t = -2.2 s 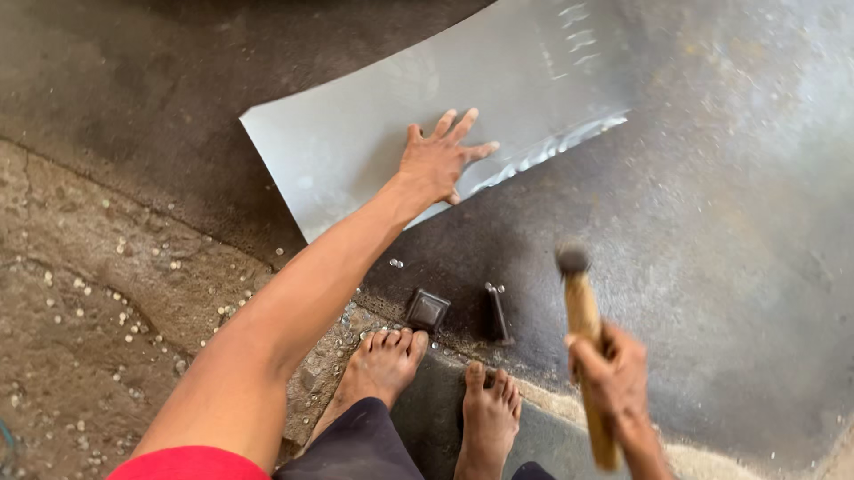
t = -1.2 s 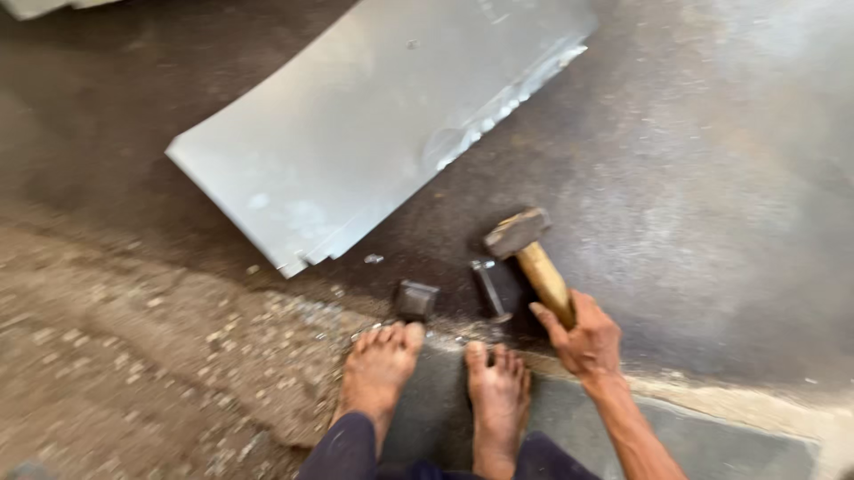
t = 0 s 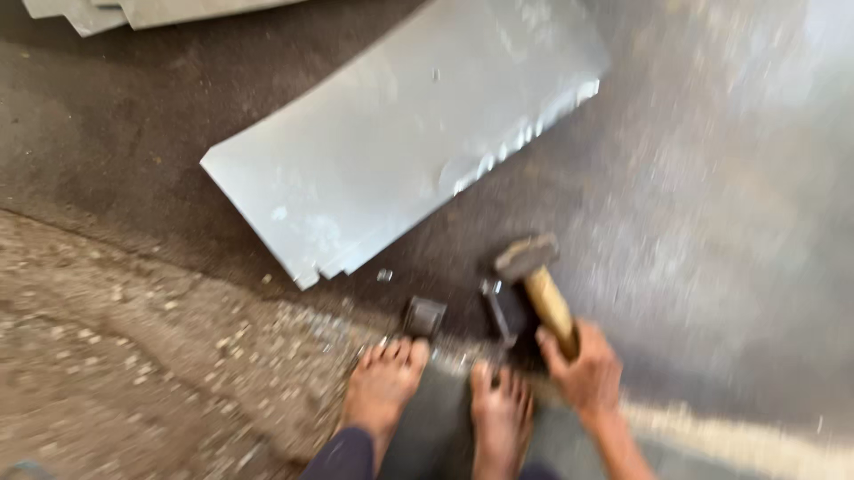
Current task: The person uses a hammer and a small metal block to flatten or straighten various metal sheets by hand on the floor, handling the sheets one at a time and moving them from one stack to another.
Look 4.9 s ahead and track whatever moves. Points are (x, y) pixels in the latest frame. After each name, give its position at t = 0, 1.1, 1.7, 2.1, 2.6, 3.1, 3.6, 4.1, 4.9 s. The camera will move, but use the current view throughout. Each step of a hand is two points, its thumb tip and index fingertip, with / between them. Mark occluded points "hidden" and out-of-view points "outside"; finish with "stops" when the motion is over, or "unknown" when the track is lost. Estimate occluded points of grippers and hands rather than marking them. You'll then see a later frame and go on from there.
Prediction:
wooden-handled hammer: (544, 293) (537, 272) (529, 285) (578, 227) (615, 187) (630, 182) (666, 174) (630, 179) (573, 193)
small square metal block: (424, 316) (424, 316) (409, 265) (443, 179) (507, 147) (530, 148) (575, 131) (580, 126) (447, 161)
left hand: (401, 371)/(414, 348) (388, 275)/(396, 240) (404, 287)/(409, 244) (441, 212)/(437, 163) (497, 178)/(495, 134) (524, 177)/(524, 136) (571, 155)/(578, 115) (576, 149)/(585, 106) (444, 185)/(444, 142)
right hand: (541, 331)/(569, 319) (584, 160)/(593, 160) (544, 331)/(569, 316) (560, 274)/(545, 276) (586, 235)/(565, 249) (617, 215)/(591, 232) (656, 204)/(625, 225) (628, 208)/(608, 241) (567, 227)/(541, 239)

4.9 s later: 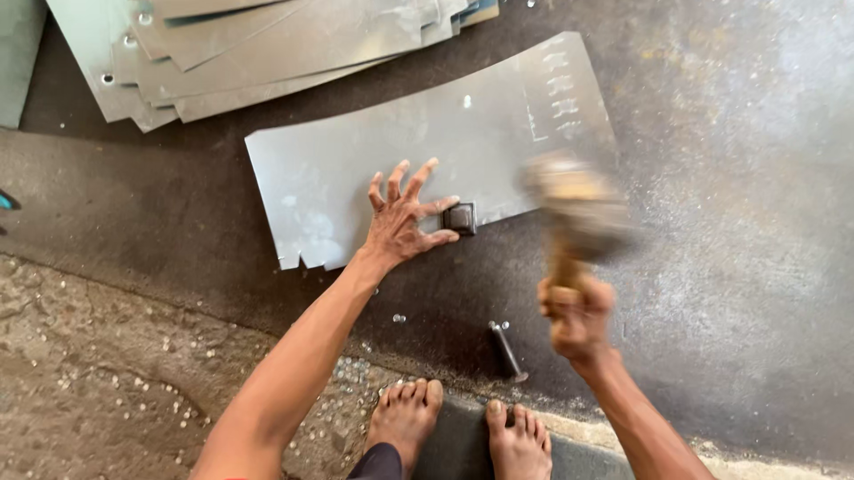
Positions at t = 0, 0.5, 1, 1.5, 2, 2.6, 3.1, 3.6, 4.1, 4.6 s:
wooden-handled hammer: (571, 251) (583, 236) (603, 318) stops
small square metal block: (459, 219) (521, 200) (515, 262) (515, 262) (515, 262) (515, 262) (511, 275) (497, 290) (482, 308) (466, 327)
long narrow metal sheet: (434, 160) (434, 160) (422, 139) (269, 234) outside hidden hidden hidden hidden hidden
notched metal sheet with white smudge: hidden hidden hidden outside outside outside outside outside (240, 134) (334, 235)
left hand: (454, 243)/(452, 203) (512, 223)/(510, 183) (296, 171)/(231, 145) (193, 301)/(201, 261) outside outside outside outside (215, 254)/(207, 242) (280, 349)/(280, 346)
right hand: (560, 287)/(542, 296) (571, 272)/(561, 294) (557, 329)/(583, 309) (426, 287)/(430, 247) outside (247, 222)/(250, 194) (479, 270)/(494, 244) (283, 196)/(265, 138) (409, 312)/(411, 282) (471, 385)/(475, 371)

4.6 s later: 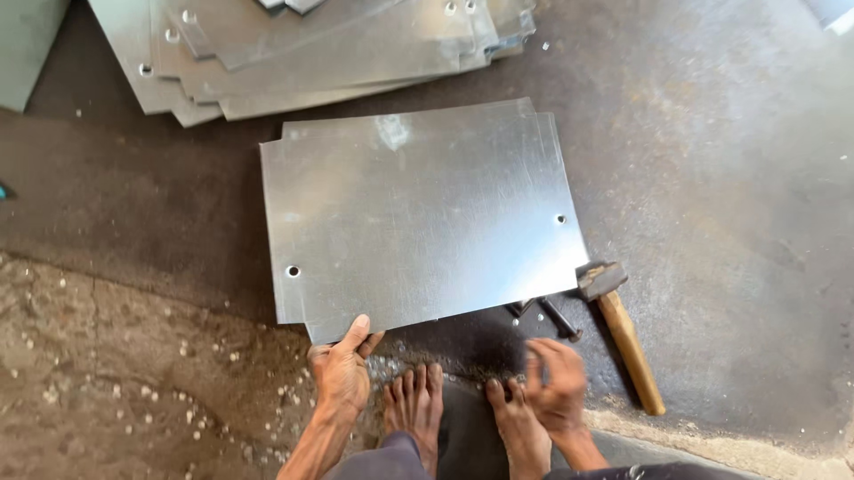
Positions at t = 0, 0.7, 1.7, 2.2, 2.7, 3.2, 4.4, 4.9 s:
wooden-handled hammer: (619, 324) (595, 308) (566, 275) (445, 325) (671, 205) (596, 200) (594, 169) (464, 225)
small square metal block: (518, 305) (492, 304) (329, 263) (324, 295) (536, 173) (561, 161) (409, 211) (397, 215)
notched metal sheet with white smudge: (420, 216) (433, 187) stops
left hand: (362, 324)/(360, 322) (502, 329)/(480, 293) (342, 283)/(313, 258) (347, 309)/(321, 284) (533, 196)/(530, 161) (555, 185)/(550, 152) (408, 236)/(384, 207) (409, 238)/(386, 216)
right hand: (527, 355)/(529, 343) (584, 319)/(606, 292) (557, 318)/(548, 314) (444, 343)/(461, 362) (685, 233)/(665, 254) (610, 202)/(599, 234) (577, 211)/(554, 228) (469, 241)/(475, 268)

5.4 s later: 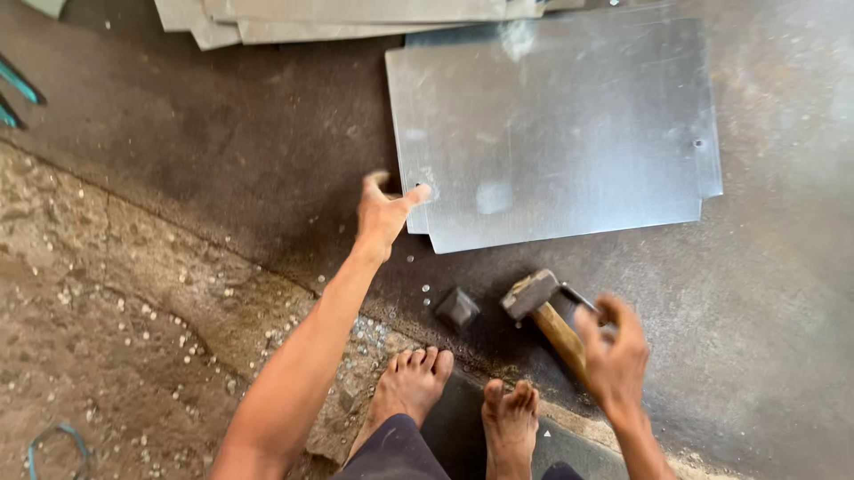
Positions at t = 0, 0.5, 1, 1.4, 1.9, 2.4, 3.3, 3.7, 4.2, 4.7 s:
wooden-handled hammer: (555, 327) (555, 327) (555, 327) (555, 327) (555, 327) (555, 327) (555, 327) (584, 337) (575, 339) (666, 325)
small square metal block: (458, 309) (458, 309) (449, 321) (515, 311) (581, 272) (607, 270) (646, 266) (646, 266) (644, 262) (595, 137)
notched metal sheet with white smudge: (554, 133) (395, 233) (188, 378) (164, 390) (352, 242) stops
notched metal sheet with two holes: hidden hidden hidden hidden (285, 28) outside (433, 11) (541, 34) (557, 42) (557, 42)
left hand: (422, 192)/(397, 175) (243, 323)/(258, 300) outside outside (400, 278)/(406, 263) (430, 99)/(429, 89) (454, 163)/(459, 182) (556, 186)/(552, 135) (634, 262)/(636, 240) (595, 151)/(615, 136)
right hand: (584, 316)/(601, 304) (501, 308)/(493, 301) (451, 314)/(442, 299) (483, 316)/(506, 289) (552, 275)/(567, 247) outside (578, 177)/(570, 177) (585, 343)/(607, 310) (600, 374)/(631, 352) (684, 378)/(679, 384)

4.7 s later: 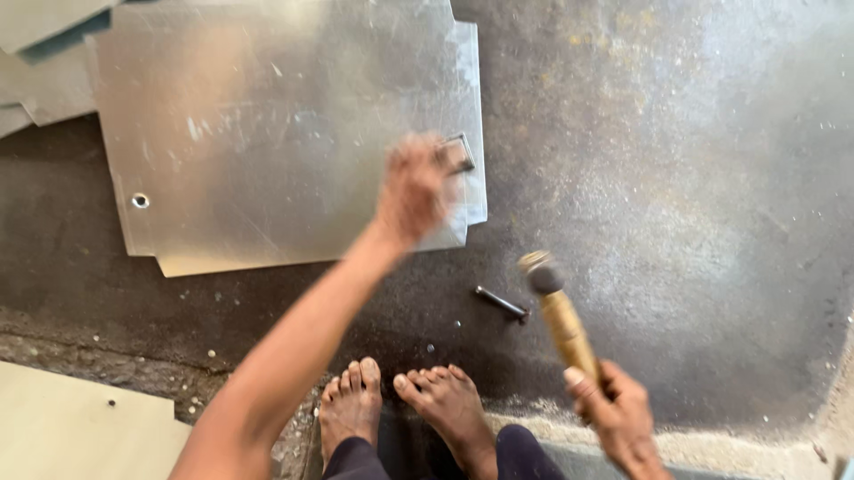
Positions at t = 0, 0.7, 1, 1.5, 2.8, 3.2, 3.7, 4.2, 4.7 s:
wooden-handled hammer: (562, 324) (583, 278) (583, 278) (640, 232) (591, 334) (541, 295) (484, 152) (381, 178) (513, 323)
small square metal block: (455, 156) (426, 151) (444, 145) (460, 157) (297, 165) (507, 186) (337, 172) (343, 174) (449, 285)
dark metal bolt punch: (502, 303) (684, 316) (758, 413) (758, 413) (758, 413) hidden hidden hidden hidden
notched metal sheet with two holes: (291, 133) (291, 133) (291, 133) (291, 133) (284, 145) (479, 139) (418, 144) (418, 144) (438, 144)
left hand: (450, 178)/(464, 161) (443, 194)/(430, 158) (447, 172)/(437, 124) (458, 180)/(449, 137) (326, 184)/(304, 151) (493, 207)/(480, 166) (345, 202)/(317, 170) (340, 201)/(315, 170) (341, 153)/(324, 138)
right hand: (576, 380)/(578, 381) (650, 316)/(650, 314) (642, 334)/(668, 322) (623, 279)/(602, 278) (588, 357)/(579, 381) (540, 333)/(532, 352) (427, 235)/(435, 266) (384, 225)/(404, 251) (508, 264)/(538, 243)

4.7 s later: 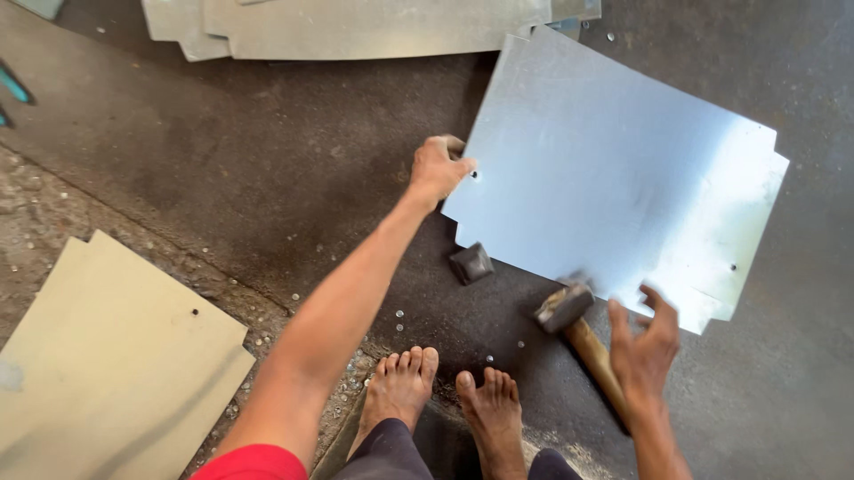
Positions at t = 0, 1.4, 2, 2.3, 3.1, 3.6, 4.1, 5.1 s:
wooden-handled hammer: (587, 347) (587, 347) (587, 347) (599, 348) (630, 352) (853, 193) (710, 195) (699, 246)
small square metal block: (471, 263) (471, 263) (471, 263) (500, 256) (573, 238) (666, 147) (648, 145) (458, 203)
notched metal sheet with two holes: (617, 176) (83, 460) (236, 321) stops
notched metal sheet with two holes: (387, 33) (387, 33) (401, 75) (464, 258) (579, 147) stops
left hand: (476, 162)/(460, 145) (210, 397)/(178, 378) (338, 141)/(347, 158) (422, 340)/(429, 350) (576, 247)/(568, 227) (654, 179)/(660, 138) (643, 168)/(641, 127) (474, 230)/(455, 194)
right hand: (607, 305)/(637, 292) (369, 143)/(374, 96) (501, 166)/(491, 150) (578, 337)/(547, 321) (653, 396)/(672, 389) (796, 248)/(747, 263) (725, 252)/(702, 256) (687, 320)/(657, 332)

